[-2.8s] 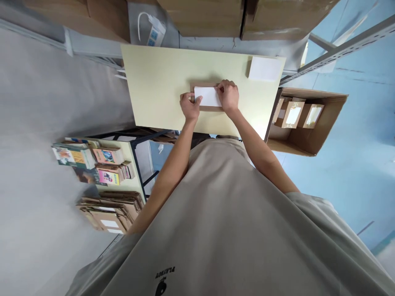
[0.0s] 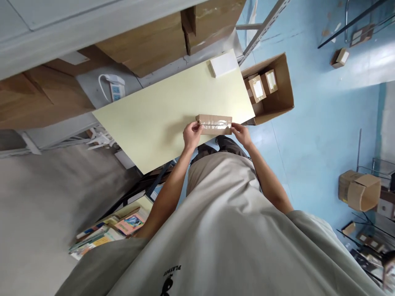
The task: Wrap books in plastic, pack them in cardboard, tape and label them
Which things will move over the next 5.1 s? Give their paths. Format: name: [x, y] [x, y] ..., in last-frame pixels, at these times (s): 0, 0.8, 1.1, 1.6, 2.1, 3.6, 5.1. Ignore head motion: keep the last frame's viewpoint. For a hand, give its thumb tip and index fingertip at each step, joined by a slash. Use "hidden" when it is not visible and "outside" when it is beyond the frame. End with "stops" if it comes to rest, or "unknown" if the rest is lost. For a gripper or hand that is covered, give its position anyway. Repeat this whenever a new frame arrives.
small taped cardboard package: [214, 125] [245, 106] [258, 106] [271, 82] stops
left hand: [202, 124]/[199, 123] [253, 96]/[250, 93] [274, 90]/[274, 85] [296, 62]/[292, 56] [275, 98]/[276, 99] [156, 262]/[173, 243] [129, 250]/[126, 250]
right hand: [228, 126]/[227, 125] [281, 100]/[269, 102] [290, 100]/[280, 105] [291, 88]/[285, 89] [286, 96]/[282, 101] [151, 245]/[156, 226] [104, 244]/[104, 237]

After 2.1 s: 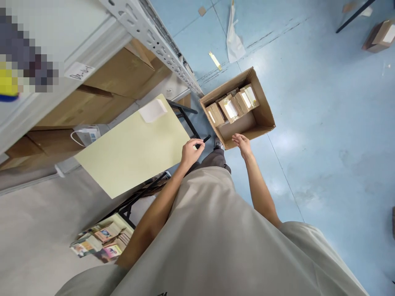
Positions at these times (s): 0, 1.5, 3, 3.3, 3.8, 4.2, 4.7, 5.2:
green and yellow book: [85, 246] [85, 246] [85, 246] [86, 246] [84, 251] [71, 262] [87, 249] [57, 212]
left hand: [203, 144]/[204, 145] [83, 286]/[103, 272] [100, 258]/[102, 256] [93, 252]/[93, 248] [87, 260]/[92, 255] [63, 284]/[66, 277] [76, 261]/[86, 249] [31, 236]/[54, 218]
right hand: [234, 132]/[235, 135] [74, 276]/[92, 257] [85, 250]/[87, 243] [86, 246]/[88, 240] [77, 256]/[81, 247] [51, 282]/[57, 262] [59, 260]/[68, 243] [34, 224]/[43, 196]

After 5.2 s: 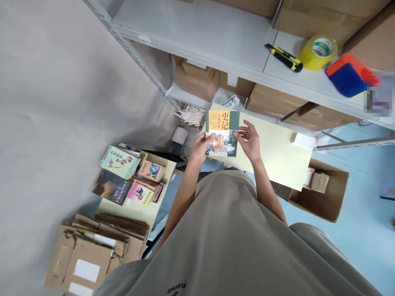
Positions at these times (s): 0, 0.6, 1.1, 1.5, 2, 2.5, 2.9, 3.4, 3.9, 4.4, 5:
green and yellow book: [222, 133] [229, 129] [232, 135] [225, 133] [235, 133] [229, 138] [217, 135] [218, 141] [222, 137] [235, 144] [236, 134]
left hand: [216, 135]/[214, 134] [231, 134]/[226, 133] [222, 143]/[220, 143] [225, 142]/[224, 143] [228, 143]/[216, 135] [224, 144]/[220, 150] [224, 149]/[219, 148] [206, 152]/[205, 149] [215, 148]/[213, 147] [219, 143]/[218, 143] [219, 142]/[218, 140]
right hand: [233, 132]/[240, 120] [230, 136]/[230, 129] [241, 131]/[235, 133] [236, 134]/[233, 129] [247, 134]/[241, 132] [241, 138]/[234, 135] [219, 149]/[216, 138] [227, 140]/[218, 139] [231, 138]/[224, 135] [244, 140]/[240, 137] [245, 136]/[242, 136]

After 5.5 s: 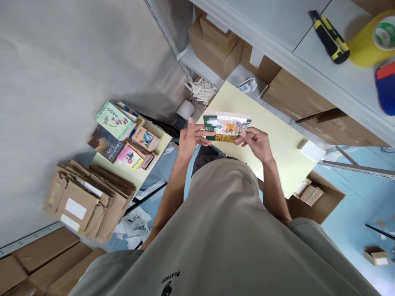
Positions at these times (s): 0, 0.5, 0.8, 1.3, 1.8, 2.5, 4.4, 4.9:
green and yellow book: [226, 127] [224, 121] [232, 128] [230, 127] [228, 109] [231, 111] hidden hidden
translucent plastic wrap sheet: hidden hidden hidden hidden hidden [185, 109] [208, 124] [207, 122]
left hand: [191, 114]/[208, 129] [225, 137]/[217, 118] [233, 144]/[227, 125] [217, 133]/[218, 129] [214, 118]/[211, 118] [194, 133]/[194, 132] unknown
right hand: [239, 133]/[239, 135] [232, 133]/[230, 126] [237, 134]/[233, 133] [232, 128]/[236, 133] [231, 119]/[232, 117] [227, 127]/[229, 122] [214, 121]/[216, 121] unknown

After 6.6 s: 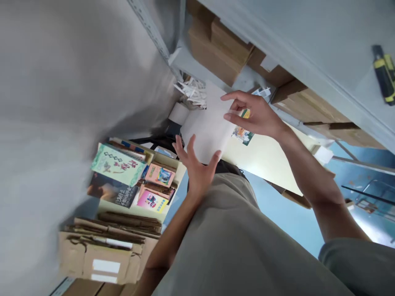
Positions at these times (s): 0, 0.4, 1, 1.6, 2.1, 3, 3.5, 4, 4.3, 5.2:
translucent plastic wrap sheet: [209, 127] [241, 129] [270, 154] [268, 153] [257, 153] [256, 150] [254, 150] [256, 141] [255, 142] [257, 149]
left hand: [219, 151]/[197, 135] [245, 150]/[241, 147] [266, 156]/[254, 148] [263, 150]/[258, 140] [242, 152]/[239, 139] [229, 141]/[225, 128] [217, 144]/[217, 134] [210, 150]/[212, 143] [207, 147]/[210, 145] [227, 141]/[228, 140]
right hand: [221, 119]/[218, 102] [266, 149]/[264, 122] [296, 169]/[293, 168] [306, 155]/[305, 158] [297, 160]/[298, 157] [243, 141]/[242, 144] [256, 136]/[256, 130] [255, 126]/[252, 128] [256, 126]/[254, 128] [250, 137]/[247, 136]

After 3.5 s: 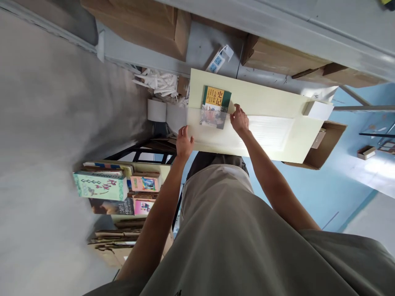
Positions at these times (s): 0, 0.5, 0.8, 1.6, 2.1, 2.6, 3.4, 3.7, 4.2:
green and yellow book: [215, 107] [215, 107] [215, 107] [215, 107] [236, 99] [266, 87] [255, 130] [256, 129] [258, 126]
translucent plastic wrap sheet: [236, 130] [235, 120] [233, 121] [238, 128] [239, 126] [238, 127] [235, 128] [236, 128] [224, 124]
left hand: [191, 137]/[188, 125] [187, 145]/[187, 136] [183, 143]/[185, 139] [200, 130]/[201, 129] unknown
right hand: [232, 115]/[232, 107] [224, 104]/[224, 106] [225, 104]/[225, 106] [224, 119]/[222, 117] [218, 129]/[216, 127] unknown

